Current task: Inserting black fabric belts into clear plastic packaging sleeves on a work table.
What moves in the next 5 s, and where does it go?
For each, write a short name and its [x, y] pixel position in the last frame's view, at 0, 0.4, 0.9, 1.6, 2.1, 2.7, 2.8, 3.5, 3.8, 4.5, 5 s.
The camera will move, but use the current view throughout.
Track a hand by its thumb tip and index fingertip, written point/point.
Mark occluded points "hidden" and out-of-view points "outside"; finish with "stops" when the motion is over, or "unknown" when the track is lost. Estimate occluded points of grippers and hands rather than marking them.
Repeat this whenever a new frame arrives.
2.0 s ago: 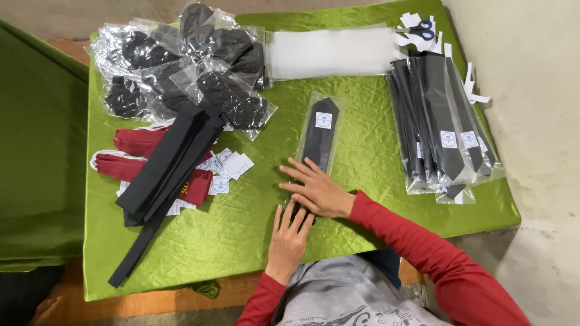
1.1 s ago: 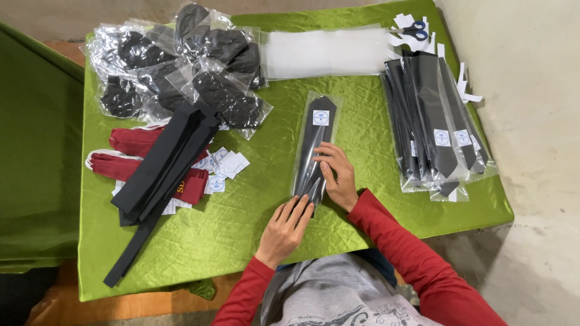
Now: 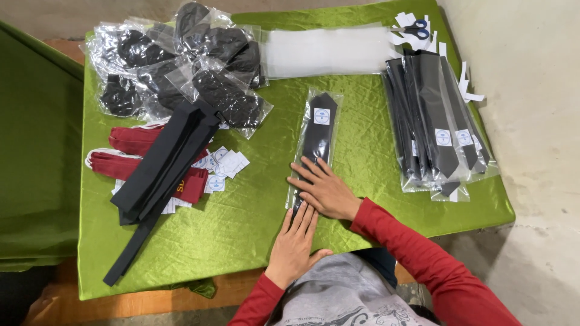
black tie in clear plastic sleeve: [314, 152] [312, 156] [313, 154] [316, 158] [341, 157] [332, 172] [335, 177] [332, 158] [330, 159] [333, 164] [330, 160]
left hand: [334, 250]/[313, 209] [335, 252]/[313, 209] [333, 250]/[313, 208] [301, 203]/[291, 187] [324, 200]/[315, 179] [325, 156]/[315, 134] [331, 150]/[318, 126] [332, 113]/[330, 103] [329, 117]/[328, 102] [323, 114]/[329, 106] [324, 120]/[325, 104]
right hand: [301, 194]/[289, 177] [306, 136]/[306, 112] [316, 109]/[319, 87] [316, 197]/[307, 185] [323, 184]/[317, 179] [346, 150]/[346, 146] [350, 142]/[349, 139] [344, 115]/[344, 107] [338, 119]/[339, 108] [332, 121]/[332, 106] [344, 111]/[341, 95]

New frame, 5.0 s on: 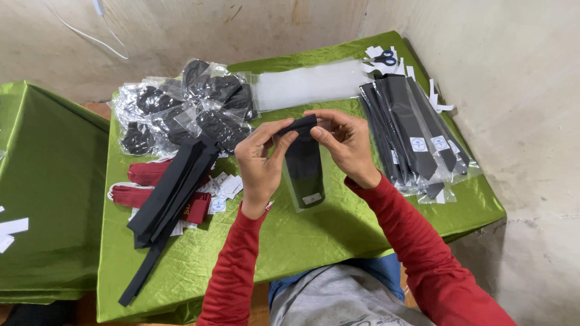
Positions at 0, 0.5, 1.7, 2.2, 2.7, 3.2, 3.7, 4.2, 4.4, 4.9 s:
black tie in clear plastic sleeve: [304, 165] [312, 160] [421, 124] [425, 127] [424, 123] [427, 123] [418, 129] stops
long black fabric tie: [164, 186] [164, 186] [164, 186] [164, 186] [164, 186] [164, 186] [164, 186] [164, 186] [155, 197] [124, 154]
left hand: [294, 131]/[292, 119] [282, 114]/[279, 105] [247, 226]/[244, 217] [250, 225]/[247, 217] [249, 222]/[245, 214] [251, 224]/[248, 216] [252, 224]/[250, 217] [170, 186]/[160, 179] [191, 169]/[175, 162] [120, 167]/[117, 160]
right hand: [312, 125]/[309, 113] [330, 180]/[329, 172] [378, 134]/[387, 113] [389, 115]/[394, 97] [376, 108]/[378, 90] [374, 110]/[378, 91] [392, 97]/[396, 76] [378, 163]/[374, 152] [338, 211]/[334, 204] [332, 204]/[327, 203]

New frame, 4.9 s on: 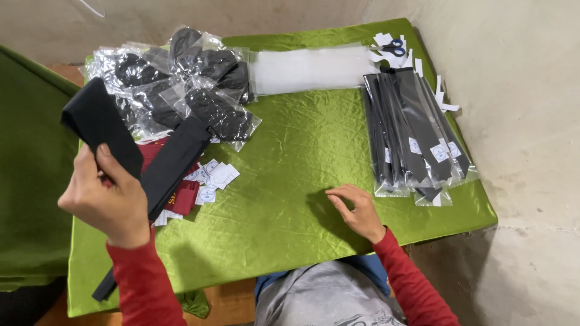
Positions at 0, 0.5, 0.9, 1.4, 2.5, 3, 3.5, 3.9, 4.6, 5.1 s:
long black fabric tie: [107, 131] [293, 167] [300, 177] [298, 166] [243, 153] [258, 192] [253, 186] [247, 179] [261, 174] [252, 193]
left hand: [101, 145]/[98, 136] [285, 148]/[280, 136] [292, 169]/[299, 158] [197, 236]/[201, 226] [39, 315]/[50, 319] unknown
right hand: [332, 196]/[326, 194] [297, 160]/[288, 142] [304, 156]/[298, 143] [353, 126]/[348, 116] [384, 114]/[383, 107] [376, 78]/[390, 65] [319, 107]/[318, 93] [258, 203]/[247, 189] [265, 198]/[256, 187] [274, 179]/[271, 154]

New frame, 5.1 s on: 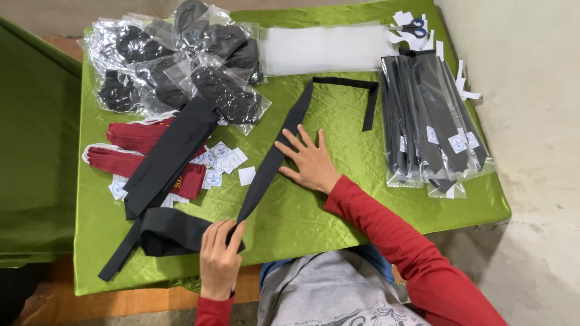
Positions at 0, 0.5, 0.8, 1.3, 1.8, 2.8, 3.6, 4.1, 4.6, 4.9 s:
long black fabric tie: [258, 186] [242, 195] [233, 193] [231, 199] [236, 197] [232, 200] [226, 204] [258, 176] [297, 161] [299, 175]
small white square label: [246, 176] [246, 176] [246, 176] [246, 176] [246, 176] [321, 89] [238, 144] stops
left hand: [232, 243]/[242, 222] [197, 275]/[203, 250] [165, 280]/[166, 256] [150, 283]/[155, 268] [151, 281]/[152, 267] [147, 291]/[144, 273] [145, 292]/[140, 273] [261, 239]/[278, 212] [290, 180]/[271, 156] [276, 200]/[264, 172]
right hand: [279, 169]/[277, 142] [314, 110]/[310, 98] [340, 97]/[336, 89] [341, 98]/[329, 69] [363, 101]/[355, 82] [312, 113]/[317, 91] [318, 124]/[320, 103] [264, 245]/[223, 200] [301, 143]/[298, 152] [330, 118]/[319, 134]

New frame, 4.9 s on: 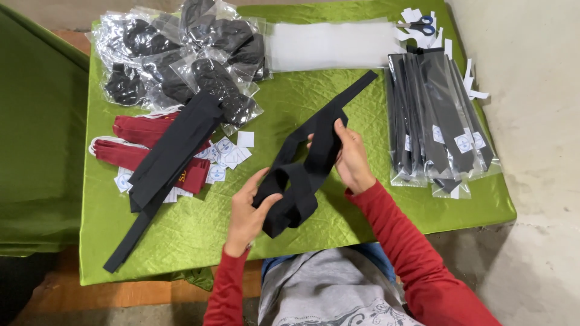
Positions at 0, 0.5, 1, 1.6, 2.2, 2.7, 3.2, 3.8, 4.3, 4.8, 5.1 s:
long black fabric tie: [304, 172] [280, 169] [281, 169] [297, 162] [290, 170] [253, 188] [248, 195] [234, 194] [243, 195] [266, 177] [270, 169]
left hand: [280, 196]/[269, 168] [205, 222]/[201, 202] [240, 224]/[220, 198] [242, 218]/[233, 184] [246, 227]/[244, 208] outside/[84, 284] [72, 325]/[76, 313] [204, 239]/[189, 219] [198, 233]/[198, 216] [175, 242]/[156, 231] [186, 260]/[160, 241]
right hand: [337, 115]/[325, 131] [379, 81]/[362, 87] [312, 151]/[311, 154] [286, 183]/[269, 189] [312, 142]/[310, 129] [336, 118]/[336, 103] [341, 113]/[340, 98] [239, 257]/[233, 249] [298, 217]/[290, 215] [381, 115]/[376, 107] [355, 87]/[355, 76]

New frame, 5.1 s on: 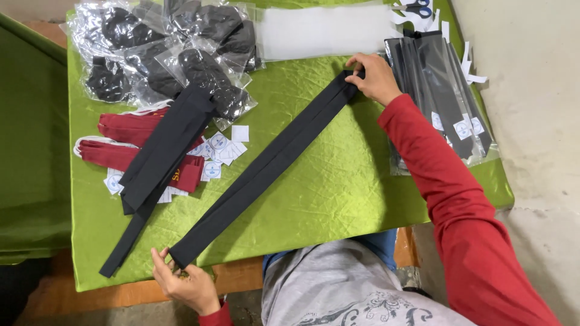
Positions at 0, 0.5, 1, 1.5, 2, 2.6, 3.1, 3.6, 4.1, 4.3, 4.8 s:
long black fabric tie: [265, 168] [264, 174] [267, 172] [270, 167] [277, 156] [273, 159] [259, 168] stops
left hand: [182, 265]/[153, 248] [195, 286]/[163, 245] [177, 264]/[169, 245] [165, 266]/[168, 246] [206, 259]/[182, 245] [197, 259]/[177, 246] [182, 269]/[166, 255] [182, 268]/[168, 254] [180, 267]/[166, 254] [181, 267]/[165, 255] [190, 271]/[166, 253]
right hand: [350, 79]/[349, 68] [347, 90]/[359, 75] [358, 70]/[366, 53] [363, 64]/[363, 54] [374, 37]/[374, 33] [266, 205]/[249, 188] [317, 86]/[319, 65] [344, 65]/[346, 48] [345, 61]/[355, 48] [344, 61]/[357, 44] [322, 71]/[323, 62]

